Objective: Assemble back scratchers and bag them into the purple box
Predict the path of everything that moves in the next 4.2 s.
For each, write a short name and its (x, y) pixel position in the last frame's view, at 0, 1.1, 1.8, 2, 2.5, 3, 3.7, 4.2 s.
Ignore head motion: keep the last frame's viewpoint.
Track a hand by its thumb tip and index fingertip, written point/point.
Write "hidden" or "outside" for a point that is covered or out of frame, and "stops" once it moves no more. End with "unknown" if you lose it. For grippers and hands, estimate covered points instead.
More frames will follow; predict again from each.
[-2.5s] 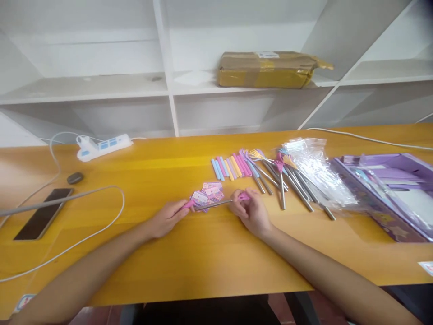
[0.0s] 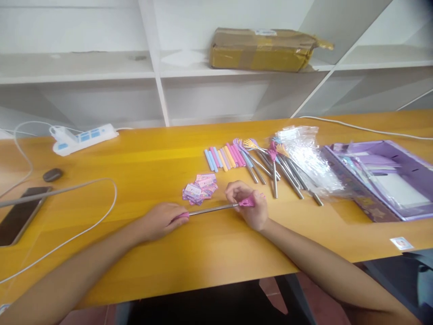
pink handle grip: (181, 217) (182, 216) (182, 216) (182, 216) (182, 217) (183, 218) (190, 231) (192, 233)
telescopic back scratcher with pink claw: (220, 208) (218, 209) (217, 211) (217, 210) (216, 211) (212, 213) (213, 230) (214, 231)
left hand: (188, 219)/(181, 224) (188, 216)/(179, 224) (188, 217)/(180, 223) (188, 217)/(180, 223) (188, 217)/(180, 223) (190, 220)/(181, 226) (196, 235)/(188, 238) (198, 237)/(191, 238)
right hand: (257, 189)/(228, 195) (249, 190)/(228, 204) (250, 193)/(226, 206) (250, 192)/(227, 206) (249, 193)/(228, 209) (236, 198)/(217, 213) (225, 222)/(205, 232) (222, 221)/(217, 229)

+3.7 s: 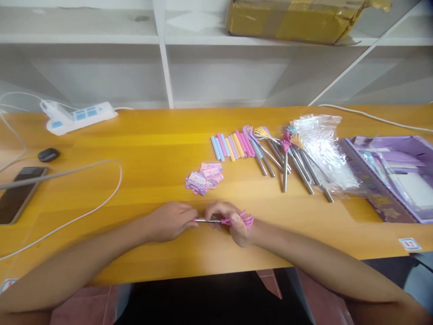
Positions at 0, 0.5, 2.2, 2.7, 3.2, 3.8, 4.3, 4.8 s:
pink handle grip: (192, 220) (194, 222) (187, 218) (190, 210) (189, 206) (185, 198) (185, 200) (185, 202)
telescopic back scratcher with pink claw: (216, 221) (217, 222) (319, 178) (327, 168) (301, 144) (199, 184) (200, 185) (198, 188)
left hand: (198, 226)/(190, 227) (200, 227)/(192, 227) (195, 220)/(179, 225) (193, 211)/(182, 221) (193, 208)/(182, 218) (188, 198)/(178, 212) (188, 200)/(179, 214) (189, 202)/(179, 214)
right hand: (231, 215)/(208, 222) (228, 214)/(221, 220) unknown

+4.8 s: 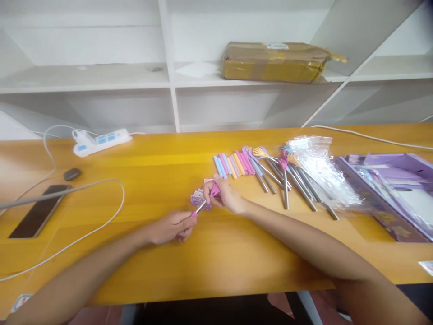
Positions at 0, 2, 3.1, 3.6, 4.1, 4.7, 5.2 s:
pink handle grip: (192, 217) (197, 228) (193, 220) (195, 221) (194, 217) (194, 218) (197, 231)
telescopic back scratcher with pink claw: (204, 203) (300, 180) (208, 207) (210, 208) (213, 203) (256, 179) (337, 194)
left hand: (196, 217)/(186, 229) (199, 228)/(188, 239) (198, 221)/(186, 236) (200, 223)/(187, 235) (196, 218)/(184, 233) (196, 218)/(182, 232) (201, 232)/(188, 241)
right hand: (214, 173)/(207, 203) (432, 110)/(379, 122) (219, 186)/(207, 205) (221, 188)/(209, 207) (234, 172)/(218, 193) (318, 114)/(293, 142) unknown

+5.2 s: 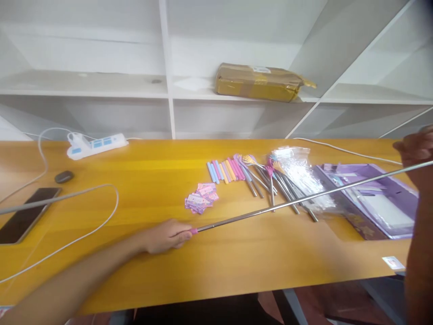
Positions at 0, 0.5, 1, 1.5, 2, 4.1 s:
telescopic back scratcher with pink claw: (313, 196) (301, 191) (266, 193) (205, 222) (205, 219) hidden

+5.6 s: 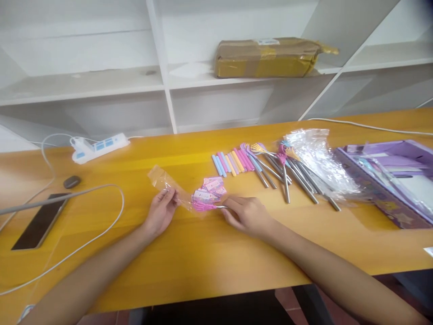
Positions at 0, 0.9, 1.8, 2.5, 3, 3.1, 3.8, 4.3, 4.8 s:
pink handle grip: hidden (248, 215) (212, 212) (213, 219) (205, 218) (205, 219) (200, 227) (196, 222) (192, 213)
telescopic back scratcher with pink claw: (215, 207) (211, 210) (188, 201) (181, 209) (178, 199) (177, 199) (176, 202) (173, 195) (169, 191)
clear plastic bag: (175, 190) (179, 197) (171, 193) (164, 200) (170, 194) (171, 193) (172, 198) (173, 195) (171, 192)
left hand: (173, 189)/(175, 194) (189, 207)/(188, 203) (182, 197)/(180, 197) (195, 214)/(194, 212) (189, 206)/(189, 206) (192, 213)/(192, 210) (194, 223)/(195, 219) (197, 222)/(198, 221) (192, 208)/(194, 209)
right hand: (224, 209)/(226, 210) (222, 212)/(215, 194) (215, 218)/(217, 218) (214, 236)/(224, 225) (218, 231)/(219, 229) (216, 233)/(217, 231) (215, 242)/(217, 235) (209, 239)/(213, 230) (217, 225)/(213, 224)

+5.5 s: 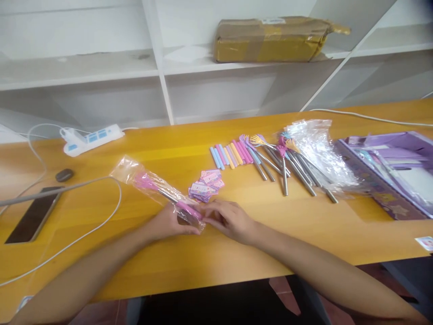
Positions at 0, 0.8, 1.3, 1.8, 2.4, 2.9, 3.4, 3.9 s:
pink handle grip: (189, 210) (190, 211) (190, 214) (192, 211) (194, 227) (206, 268) (222, 292) (223, 293)
telescopic back scratcher with pink claw: (163, 192) (162, 191) (162, 194) (170, 186) (181, 193) (208, 230) (208, 248) (207, 247)
clear plastic bag: (159, 190) (160, 189) (159, 191) (168, 184) (180, 190) (205, 237) (207, 248) (207, 246)
left hand: (199, 231)/(201, 221) (199, 224)/(200, 220) (200, 229)/(203, 222) (197, 223)/(201, 219) (199, 240)/(203, 231) (202, 277)/(205, 277) (193, 209)/(195, 199) (189, 200)/(191, 195)
right hand: (205, 221)/(200, 210) (208, 219)/(206, 202) (203, 222)/(209, 225) (206, 217)/(210, 222) (212, 216)/(211, 217) (212, 218)/(211, 222) (205, 242)/(213, 245) (220, 186)/(213, 188)

